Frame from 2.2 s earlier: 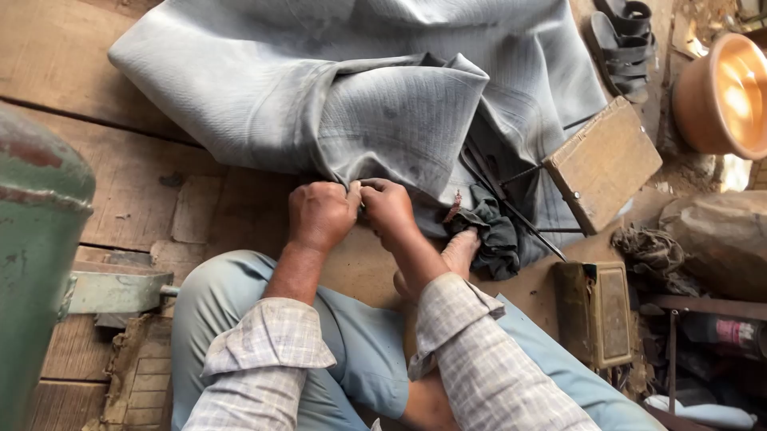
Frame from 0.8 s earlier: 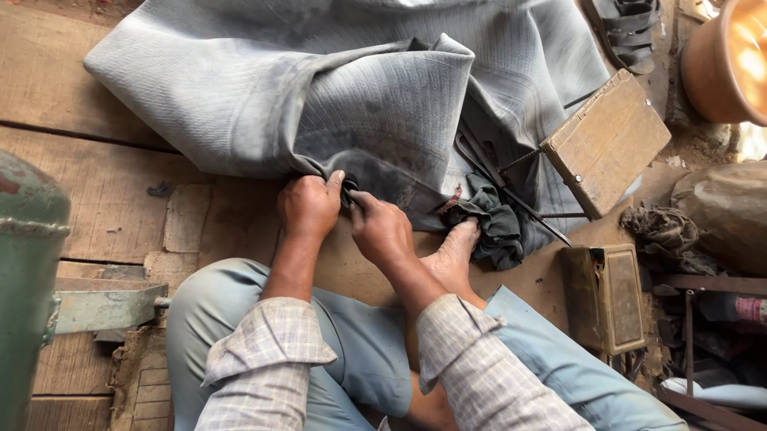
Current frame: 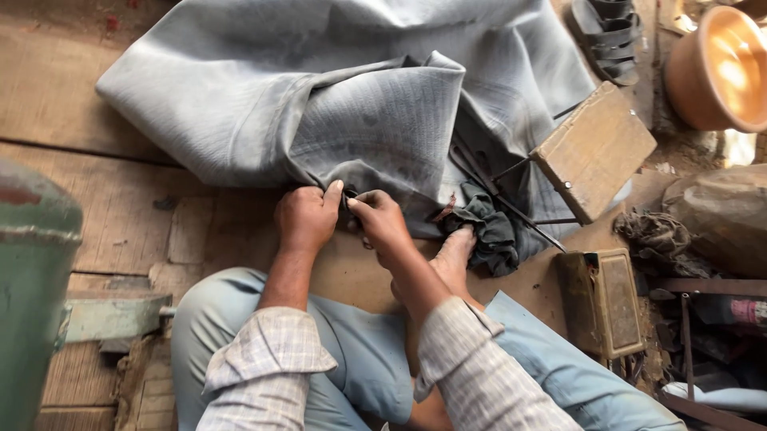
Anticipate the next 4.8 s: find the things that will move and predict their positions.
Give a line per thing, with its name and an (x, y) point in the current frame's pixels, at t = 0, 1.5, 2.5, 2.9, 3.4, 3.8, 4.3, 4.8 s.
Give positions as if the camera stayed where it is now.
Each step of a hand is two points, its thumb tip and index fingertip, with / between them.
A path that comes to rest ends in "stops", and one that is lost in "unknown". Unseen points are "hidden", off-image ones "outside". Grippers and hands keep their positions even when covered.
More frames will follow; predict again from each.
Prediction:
large grey rubber inner tube: (348, 90) (342, 93) (333, 98) (335, 93) (338, 93) (350, 88) (347, 82) (363, 100)
bent metal valve stem: hidden hidden (353, 224) (353, 224) (355, 214) (355, 209) (373, 222) hidden
thin metal tool: hidden (352, 204) (367, 235) (368, 218) (360, 211) (359, 201) (383, 236) (520, 244)
right hand: (351, 200)/(353, 203) (356, 213)/(360, 208) (377, 253)/(383, 248) (376, 234)/(375, 225) (363, 221)/(358, 206) (347, 212)/(355, 205) (380, 243)/(386, 232) (521, 268)/(526, 259)

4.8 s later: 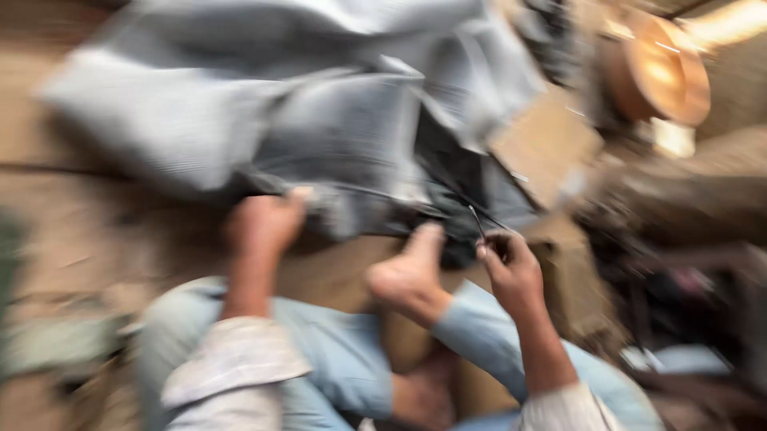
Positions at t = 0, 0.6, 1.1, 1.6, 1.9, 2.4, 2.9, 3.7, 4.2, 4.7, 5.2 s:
large grey rubber inner tube: (312, 102) (307, 87) (292, 84) (279, 88) (275, 89) (254, 79) (259, 87) (303, 66) (308, 74) (292, 73) (289, 76)
left hand: (300, 194)/(276, 214) (298, 194)/(266, 219) (272, 193)/(268, 209) (268, 175)/(244, 212) (248, 168)/(241, 195) (230, 155)/(224, 191) (226, 152)/(225, 192) (291, 188)/(294, 192) (291, 179)/(286, 183) (296, 188)/(304, 190) (288, 185)/(300, 189)
right hand: (482, 248)/(485, 238) (541, 224)/(538, 210) (321, 219)/(323, 211) (330, 216)/(324, 209) (312, 224)/(322, 225) (293, 186)/(305, 191) (326, 235)/(329, 242) (279, 245)/(283, 244) (312, 224)/(311, 235) (311, 226)/(303, 235) (317, 213)/(331, 214)

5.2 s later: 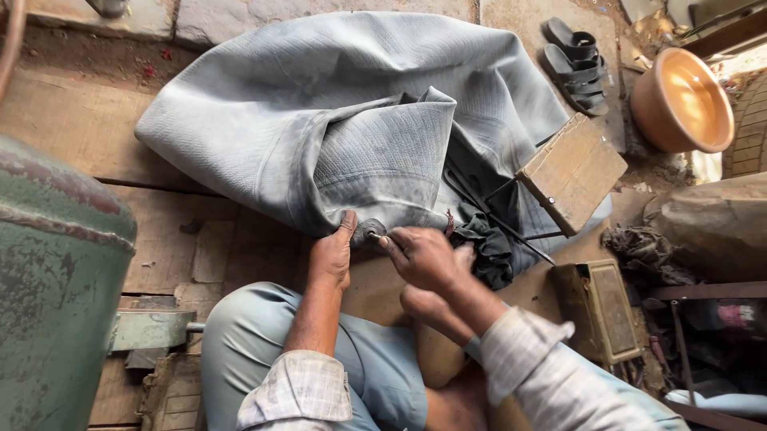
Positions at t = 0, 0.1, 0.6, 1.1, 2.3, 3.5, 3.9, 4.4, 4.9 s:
large grey rubber inner tube: (360, 122) (358, 123) (351, 126) (355, 124) (375, 122) (374, 136) (360, 135) (338, 124) (354, 127)
bent metal valve stem: (379, 238) (378, 235) (377, 240) (378, 234) (379, 269) (374, 254) (376, 243) (398, 241) (399, 246)
left hand: (352, 213)/(357, 218) (353, 212)/(358, 218) (361, 212)/(363, 216) (355, 211)/(362, 216) (354, 209)/(351, 211) (346, 212)/(356, 228) (353, 207)/(364, 212) (367, 210)/(378, 211) (375, 218)/(385, 214)
right hand: (381, 238)/(390, 240) (381, 234)/(400, 237) (377, 243)/(374, 250) (385, 233)/(383, 251) (424, 295)/(428, 288) (366, 268)/(365, 278) (362, 268)/(361, 273) (401, 227)/(398, 246) (396, 235)/(422, 236)

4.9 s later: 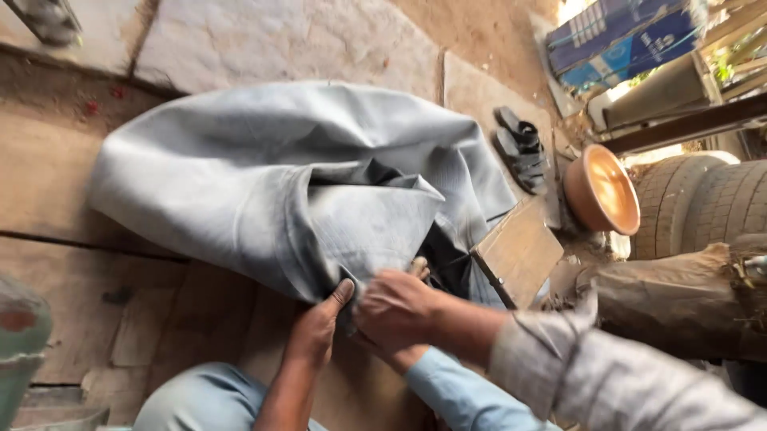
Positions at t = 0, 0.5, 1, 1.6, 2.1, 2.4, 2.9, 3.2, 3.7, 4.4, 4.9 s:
bent metal valve stem: (369, 310) (370, 316) (366, 321) (407, 297) (378, 322) (371, 322) (341, 345) (345, 350) (366, 311) (378, 316) (380, 318)
left hand: (347, 282)/(356, 275) (358, 277)/(361, 268) (353, 279)/(362, 277) (352, 280)/(355, 280) (368, 283)/(373, 287) (358, 281)/(365, 291) (365, 296)/(372, 321) (355, 299)/(362, 314) (353, 292)/(361, 295) (359, 301)/(362, 297) (334, 294)/(334, 294)
right hand: (371, 306)/(397, 305) (375, 315)/(370, 340) (362, 337)/(387, 332) (459, 295)/(419, 286) (331, 394)/(351, 374) (326, 411)/(339, 386) (393, 312)/(357, 323) (378, 305)/(357, 316) (367, 308)/(362, 328) (385, 323)/(389, 311) (430, 319)/(399, 312)

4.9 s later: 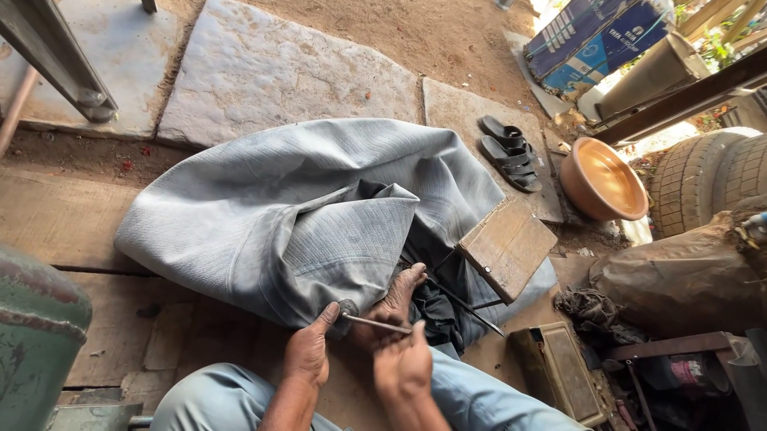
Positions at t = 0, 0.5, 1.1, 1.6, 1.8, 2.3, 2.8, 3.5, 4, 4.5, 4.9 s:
bent metal valve stem: (378, 324) (362, 311) (322, 377) (320, 330) (320, 330) (341, 360) (336, 364) (327, 346) (325, 358) stops
left hand: (335, 307)/(337, 309) (340, 304)/(349, 305) (349, 313)/(364, 322) (345, 307)/(350, 306) (337, 308)/(340, 310) (330, 304)/(338, 314) (331, 305)/(341, 313) (333, 306)/(338, 308) (332, 322)/(337, 321) stops
right hand: (425, 321)/(394, 317) (415, 293)/(393, 310) (334, 375)/(345, 373) (370, 360)/(366, 347) (374, 329)/(343, 351) (350, 328)/(341, 328) (345, 332)/(336, 334) (350, 333)/(342, 339) (351, 330)/(344, 334) (348, 324)/(341, 332) (350, 322)/(341, 333)

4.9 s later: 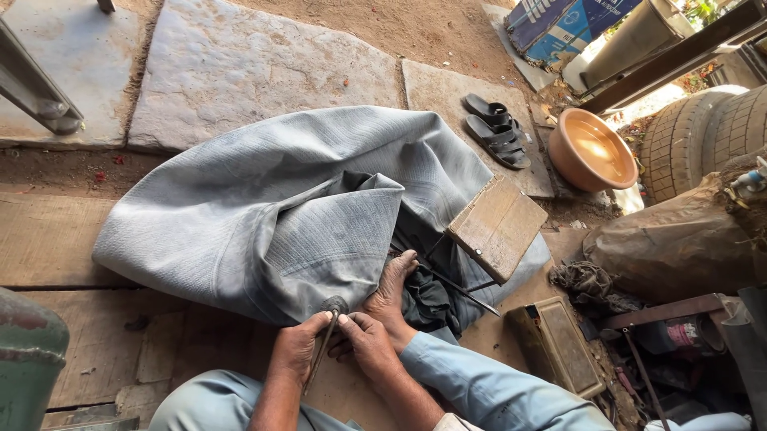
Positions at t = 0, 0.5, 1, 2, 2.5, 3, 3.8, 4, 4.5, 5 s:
large grey rubber inner tube: (312, 206) (314, 208) (312, 205) (310, 201) (314, 203) (303, 204) (289, 203) (292, 204) (289, 203) (295, 197)
bent metal valve stem: (320, 353) (320, 355) (320, 351) (321, 350) (331, 330) (337, 322) (348, 309) (350, 310) (346, 309) (331, 299)
left hand: (327, 315)/(334, 315) (328, 314)/(336, 315) (331, 314)/(336, 311) (331, 315)/(339, 313) (321, 294)/(329, 300) (329, 294)/(333, 299) (339, 290)/(338, 277) (342, 290)/(341, 282) (337, 289)/(337, 279) (316, 285)/(312, 281)
right hand: (341, 316)/(334, 328) (339, 315)/(332, 326) (350, 315)/(349, 319) (348, 315)/(350, 318) (354, 295)/(328, 314) (352, 300)/(350, 318) (360, 323)/(365, 329) (366, 322)/(362, 334) (357, 325)/(365, 329) (356, 323)/(349, 294)

